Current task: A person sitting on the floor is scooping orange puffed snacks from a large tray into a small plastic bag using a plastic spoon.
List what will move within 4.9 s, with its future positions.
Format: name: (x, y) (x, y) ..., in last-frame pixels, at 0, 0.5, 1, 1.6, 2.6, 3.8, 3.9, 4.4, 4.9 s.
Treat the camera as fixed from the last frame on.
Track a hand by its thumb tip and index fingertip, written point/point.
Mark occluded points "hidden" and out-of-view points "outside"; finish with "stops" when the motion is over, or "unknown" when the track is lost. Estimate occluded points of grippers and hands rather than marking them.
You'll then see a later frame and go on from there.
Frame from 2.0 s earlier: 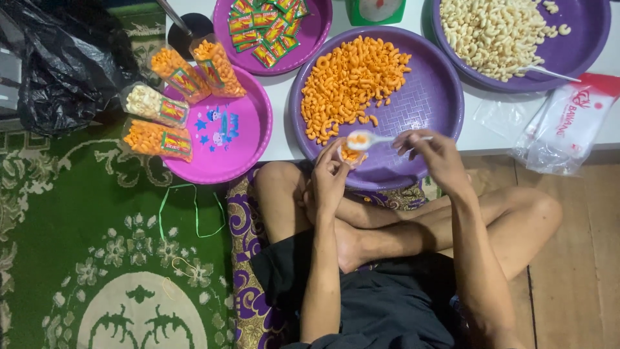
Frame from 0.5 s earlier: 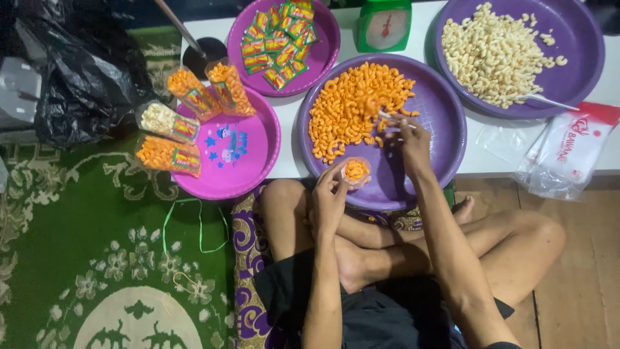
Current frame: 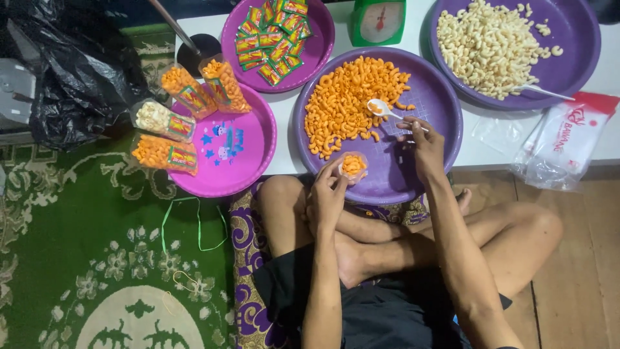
white plastic spoon: (393, 115) (388, 142) (378, 167) (376, 169) (403, 139) (387, 121) (383, 125) (374, 156) (373, 164)
right hand: (417, 123)/(406, 118) (419, 141)/(406, 141) (398, 182)/(387, 174) (394, 175)/(384, 173) (427, 128)/(415, 139) (412, 124)/(401, 123) (408, 126)/(397, 124) (399, 161)/(386, 159) (392, 166)/(382, 167)

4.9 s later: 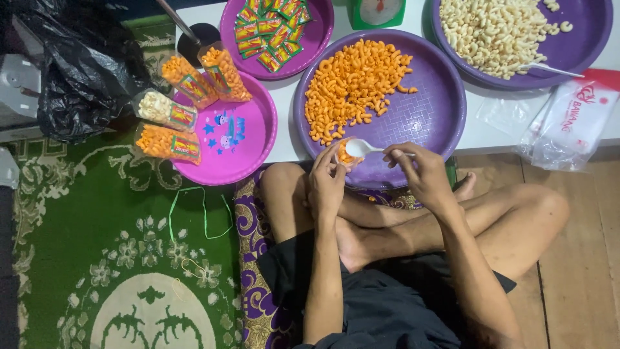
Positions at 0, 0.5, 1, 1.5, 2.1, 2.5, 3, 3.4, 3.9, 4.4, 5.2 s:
white plastic spoon: (374, 149) (371, 149) (403, 149) (411, 155) (403, 149) (390, 144) (411, 126) (415, 83) (395, 89) (396, 98) (378, 143)
right hand: (394, 151)/(383, 153) (392, 148)/(381, 152) (426, 143)/(415, 148) (442, 157)/(431, 158) (437, 149)/(423, 149) (416, 152)/(402, 147) (441, 129)/(426, 132) (431, 84)/(419, 84) (424, 91)/(411, 90) (429, 99)/(415, 99) (404, 144)/(392, 142)

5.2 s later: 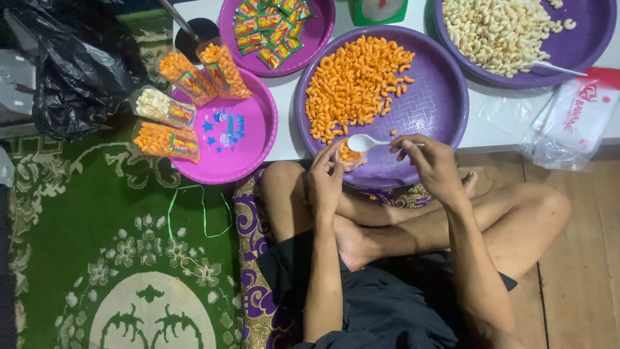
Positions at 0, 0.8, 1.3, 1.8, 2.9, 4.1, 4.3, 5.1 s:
white plastic spoon: (378, 142) (435, 133) (384, 93) (390, 100) (401, 121) (381, 129) (383, 132) (378, 142)
right hand: (405, 143)/(392, 142) (466, 122)/(452, 131) (409, 92)/(397, 91) (417, 98)/(406, 98) (430, 114)/(419, 118) (413, 123)/(401, 124) (413, 134)/(399, 132) (405, 137)/(392, 141)

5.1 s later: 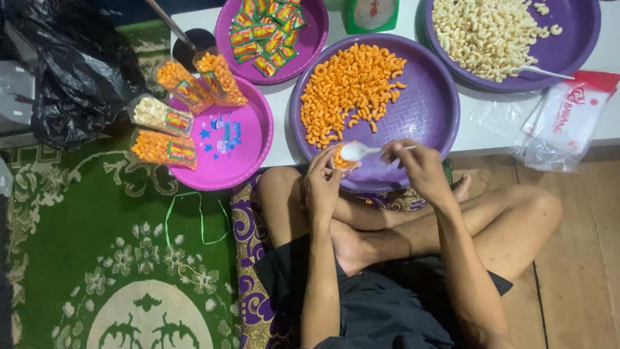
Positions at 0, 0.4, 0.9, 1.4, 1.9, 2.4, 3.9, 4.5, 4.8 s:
white plastic spoon: (371, 150) (375, 148) (406, 110) (374, 102) (395, 111) (396, 110) (366, 154) (368, 153) (363, 155)
right hand: (397, 145)/(385, 149) (402, 143)/(390, 147) (426, 106)/(415, 110) (397, 103)/(385, 102) (421, 116)/(409, 113) (425, 114)/(412, 111) (389, 158)/(374, 158) (391, 153)/(378, 156) (385, 154)/(376, 159)

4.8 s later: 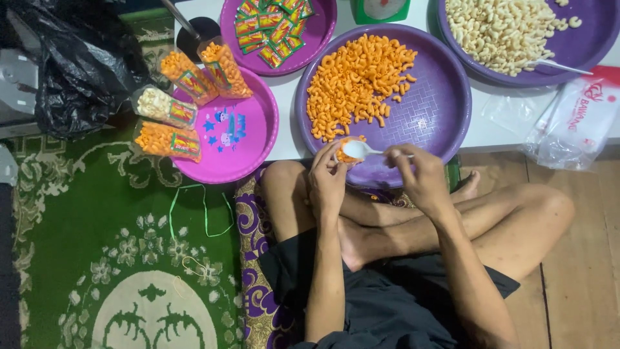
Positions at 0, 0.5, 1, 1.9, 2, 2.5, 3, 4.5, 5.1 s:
white plastic spoon: (372, 152) (418, 128) (366, 96) (390, 111) (385, 126) (372, 152) (378, 151) (373, 110) (374, 98)
right hand: (394, 151)/(385, 156) (447, 118)/(431, 129) (387, 94)/(375, 95) (424, 109)/(410, 110) (421, 120)/(405, 124) (396, 159)/(382, 156) (406, 157)/(391, 155) (396, 94)/(387, 106) (401, 92)/(389, 94)

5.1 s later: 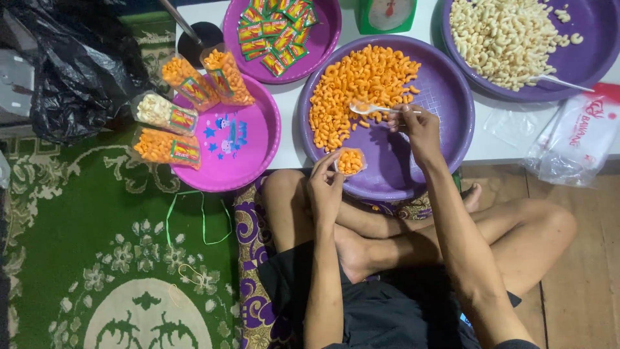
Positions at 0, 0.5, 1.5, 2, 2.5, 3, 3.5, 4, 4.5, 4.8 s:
white plastic spoon: (380, 110) (393, 109) (380, 149) (380, 160) (378, 162) (440, 113) (385, 97) (398, 104) (403, 102) (403, 102)
right hand: (406, 105)/(394, 106) (424, 108)/(411, 108) (405, 156)/(392, 152) (405, 163)/(393, 161) (405, 161)/(392, 164) (458, 116)/(448, 117) (402, 95)/(391, 96) (425, 107)/(414, 103) (429, 107)/(419, 103) (431, 108)/(420, 103)

